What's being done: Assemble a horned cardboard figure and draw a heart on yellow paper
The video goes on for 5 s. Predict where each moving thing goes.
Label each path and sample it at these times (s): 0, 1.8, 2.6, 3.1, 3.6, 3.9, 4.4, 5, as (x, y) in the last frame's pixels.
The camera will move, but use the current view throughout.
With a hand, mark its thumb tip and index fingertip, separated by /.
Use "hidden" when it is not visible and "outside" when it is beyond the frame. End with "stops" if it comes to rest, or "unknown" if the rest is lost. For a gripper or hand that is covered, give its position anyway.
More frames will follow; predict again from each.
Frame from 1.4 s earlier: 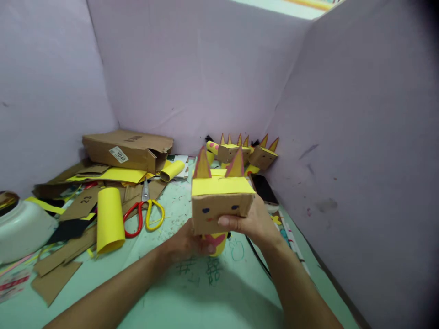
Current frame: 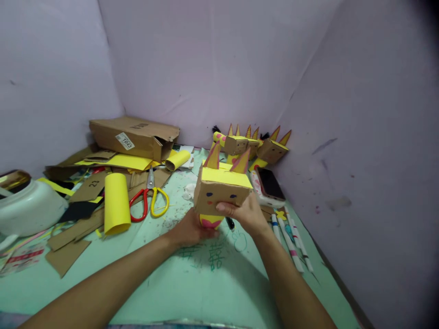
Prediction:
horned cardboard figure with yellow tube body: (219, 197) (192, 189) (186, 190) (187, 193) (203, 198) (207, 202) stops
left hand: (221, 234)/(221, 206) (194, 201)/(195, 176) (181, 205)/(181, 175) (185, 205)/(188, 184) (201, 211)/(201, 175) (183, 203)/(189, 164) (209, 219)/(200, 178) (209, 216)/(198, 177)
right hand: (214, 204)/(225, 174) (198, 227)/(200, 221) (199, 228)/(202, 221) (197, 228)/(198, 216) (198, 230)/(200, 218) (196, 232)/(195, 214) (194, 226)/(190, 209) (193, 226)/(190, 210)

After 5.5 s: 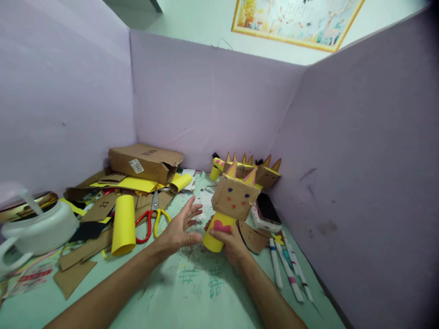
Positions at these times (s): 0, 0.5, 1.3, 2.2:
horned cardboard figure with yellow tube body: (230, 208) (226, 210) (228, 214) (226, 219)
left hand: (202, 238)/(195, 198) (226, 258)/(225, 231) (205, 237)/(204, 222) (204, 247)/(208, 226)
right hand: (209, 232)/(210, 224) (210, 240)/(209, 224) (252, 212)/(245, 198) (250, 214)/(243, 202)

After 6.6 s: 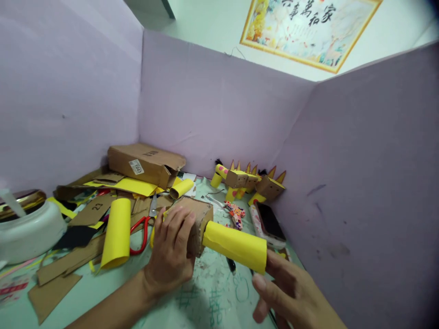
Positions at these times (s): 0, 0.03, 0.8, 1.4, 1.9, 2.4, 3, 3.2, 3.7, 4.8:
horned cardboard figure with yellow tube body: (206, 232) (207, 234) (208, 234) (206, 233) (208, 227) (218, 246) (213, 243) (210, 239) (206, 227) (201, 230)
left hand: (186, 243)/(194, 216) (187, 243)/(195, 217) (195, 244)/(198, 216) (199, 243)/(198, 212) (199, 252)/(199, 208) (219, 279)/(213, 222) (203, 276)/(212, 224) (198, 270)/(208, 216) (197, 243)/(199, 207) (196, 259)/(196, 208)
right hand: (248, 270)/(239, 251) (245, 265)/(236, 250) (236, 241)/(237, 273) (223, 244)/(225, 264) (254, 244)/(277, 188) (223, 268)/(230, 223) (207, 247)/(211, 228) (203, 248)/(209, 224) (218, 220)/(231, 171) (212, 223)/(216, 198)

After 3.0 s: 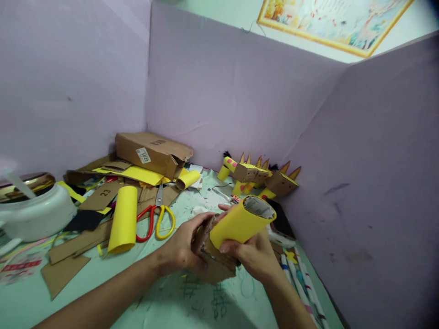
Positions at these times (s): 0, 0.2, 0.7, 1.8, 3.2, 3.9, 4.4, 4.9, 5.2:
horned cardboard figure with yellow tube body: (221, 238) (218, 233) (216, 221) (210, 224) (218, 245) (216, 237) (188, 203) (181, 200) (185, 201)
colorful patterned hot glue gun: (235, 200) (235, 200) (235, 200) (235, 200) (235, 200) (235, 200) (243, 204) (241, 216) (240, 229)
left hand: (209, 270)/(220, 217) (205, 263)/(216, 209) (205, 236)/(207, 200) (203, 252)/(203, 200) (191, 234)/(215, 240) (214, 225)/(204, 202) (185, 195)/(175, 180) (178, 193)/(167, 179) (183, 193)/(170, 179)
right hand: (216, 242)/(220, 222) (212, 243)/(218, 218) (232, 215)/(248, 161) (224, 218)/(229, 191) (240, 228)/(220, 227) (245, 223)/(228, 215) (245, 207)/(245, 207) unknown

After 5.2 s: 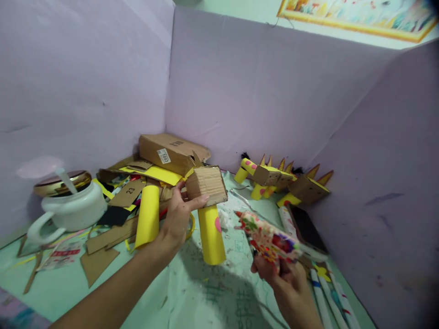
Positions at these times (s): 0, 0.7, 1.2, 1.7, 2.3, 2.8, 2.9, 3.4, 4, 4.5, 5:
horned cardboard figure with yellow tube body: (208, 203) (215, 214) (216, 215) (215, 213) (211, 208) (213, 210) (214, 209) (214, 206) (216, 207) (220, 211) (221, 212)
colorful patterned hot glue gun: (269, 238) (237, 260) (238, 259) (241, 255) (273, 211) (256, 213) stops
left hand: (207, 195)/(192, 180) (216, 206)/(201, 184) (216, 206)/(202, 184) (215, 204)/(201, 183) (209, 197)/(199, 183) (211, 199)/(200, 183) (210, 199)/(201, 184) (208, 197)/(200, 184) (210, 199)/(205, 190) (216, 205)/(206, 189) (217, 206)/(204, 188)
right hand: (258, 256)/(253, 257) (255, 270)/(247, 239) (251, 266)/(246, 232) (255, 263)/(247, 230) (263, 223)/(265, 224) (258, 218)/(262, 217) (254, 225)/(261, 212) (207, 281)/(229, 230) (223, 273)/(233, 230) (232, 259)/(242, 227) (231, 258)/(239, 228)

